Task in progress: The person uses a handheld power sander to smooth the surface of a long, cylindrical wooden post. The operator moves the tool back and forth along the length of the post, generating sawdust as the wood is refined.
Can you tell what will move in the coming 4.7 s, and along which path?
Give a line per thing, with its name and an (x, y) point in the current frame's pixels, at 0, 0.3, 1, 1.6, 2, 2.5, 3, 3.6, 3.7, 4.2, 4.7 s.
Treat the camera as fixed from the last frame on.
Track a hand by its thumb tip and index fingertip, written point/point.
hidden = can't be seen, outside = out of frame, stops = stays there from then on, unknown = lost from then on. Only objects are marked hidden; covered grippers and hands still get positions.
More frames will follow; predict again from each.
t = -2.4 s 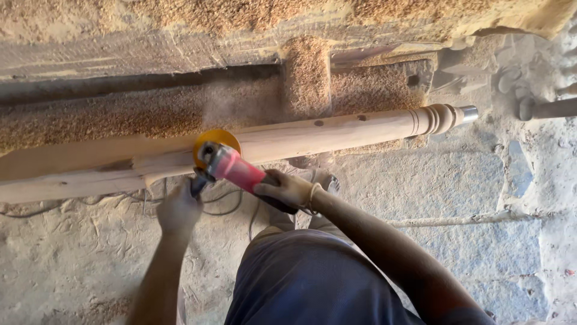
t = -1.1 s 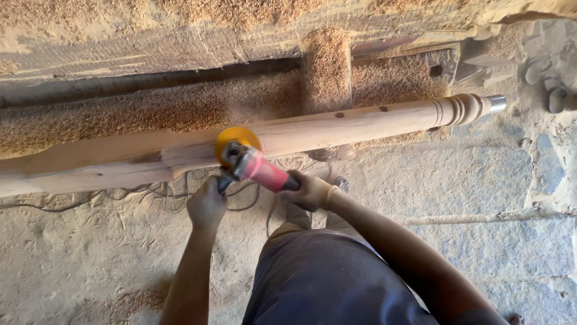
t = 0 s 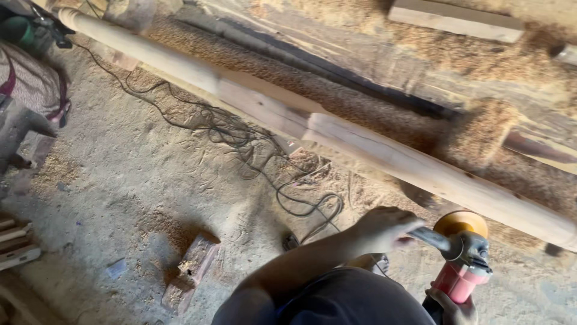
red power sander with yellow disc: (463, 269) (423, 236) (380, 207) (367, 194) (366, 193) (369, 187) (371, 178) (420, 211) (418, 220) (378, 276) (341, 262)
long turned wooden post: (268, 107) (268, 107) (268, 107) (268, 107) (268, 107) (268, 107) (268, 107) (268, 107) (268, 107) (288, 137) (295, 137)
left hand: (413, 241)/(421, 223) (281, 224)/(278, 212) (303, 194)/(293, 159) (316, 202)/(316, 182) (316, 201)/(318, 181) (319, 196)/(320, 177) (325, 185)/(323, 169) (272, 151)/(276, 155) (255, 146)/(265, 150) (256, 142)/(270, 139) (252, 141)/(269, 137)
right hand: (433, 291)/(444, 280) (399, 261)/(399, 254) (358, 236)/(371, 225) (367, 233)/(385, 212) (365, 233)/(384, 211) (369, 228)/(388, 206) (372, 216)/(385, 199) (394, 207)/(410, 201) (393, 201)/(410, 197) (338, 254)/(356, 256) (301, 267)/(315, 271)

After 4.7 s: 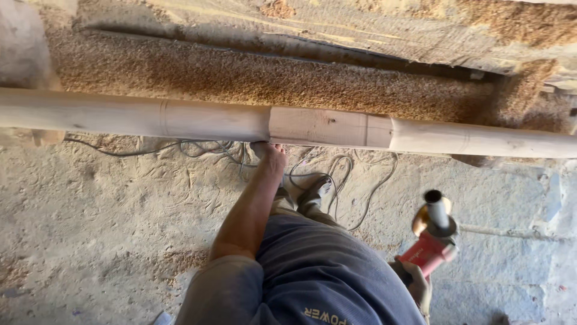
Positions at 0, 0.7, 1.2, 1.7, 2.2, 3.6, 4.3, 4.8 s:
red power sander with yellow disc: (435, 246) (341, 134) (327, 129) (397, 146) (371, 148) (329, 161) (399, 166) (308, 131)
long turned wooden post: (331, 127) (345, 128) stops
left hand: (252, 134)/(268, 122) (297, 153)/(288, 137) (282, 144)/(281, 128) (347, 140)/(349, 135) (326, 147)/(325, 142) (289, 178)/(285, 168) (352, 164)/(352, 154) (270, 153)/(267, 142)
right hand: (400, 263)/(404, 257) (347, 178)/(356, 150) (331, 166)/(343, 144) (387, 181)/(397, 169) (366, 185)/(376, 169) (336, 195)/(345, 175) (391, 201)/(400, 188) (321, 168)/(329, 147)

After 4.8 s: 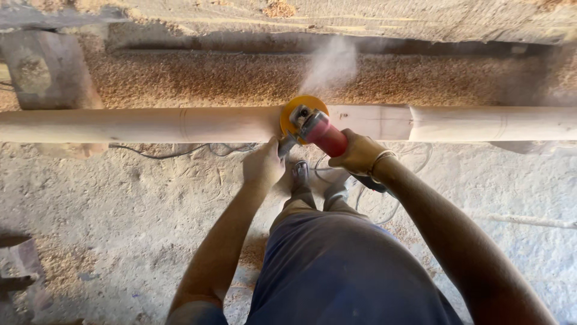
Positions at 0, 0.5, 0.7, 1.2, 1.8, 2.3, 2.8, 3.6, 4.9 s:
red power sander with yellow disc: (317, 128) (406, 126) (434, 138) (373, 135) (355, 153) (412, 137) (414, 163) (416, 149) (402, 122)
left hand: (283, 155)/(278, 144) (351, 137)/(353, 129) (377, 136)/(378, 131) (323, 144)/(323, 137) (316, 176)/(312, 166) (359, 148)/(362, 139) (366, 170)/(364, 159) (366, 162)/(365, 151) (348, 134)/(349, 126)
right hand: (333, 165)/(342, 141) (406, 168)/(415, 150) (426, 177)/(436, 165) (372, 175)/(383, 156) (365, 191)/(373, 167) (413, 177)/(425, 160) (411, 202)/(419, 184) (420, 191)/(431, 176) (401, 162)/(414, 147)

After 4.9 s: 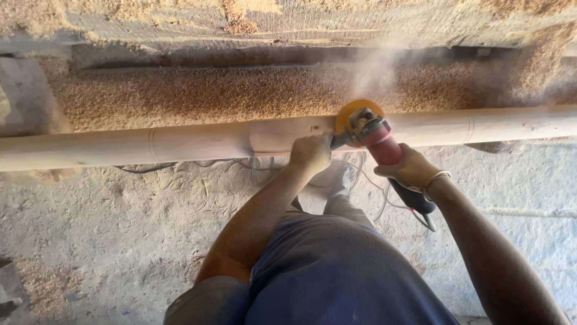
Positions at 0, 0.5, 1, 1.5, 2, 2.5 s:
red power sander with yellow disc: (376, 135) (429, 152) (427, 143) (433, 143) (434, 145) (443, 126)
left hand: (326, 148)/(328, 139) (380, 170)/(377, 160) (390, 172)/(383, 156) (394, 172)/(386, 159) (395, 171)/(389, 159) (406, 157)/(397, 148)
right hand: (376, 174)/(388, 159) (429, 189)/(436, 165) (433, 176)/(434, 144) (444, 178)/(443, 149) (440, 176)/(444, 150) (452, 160)/(452, 133)

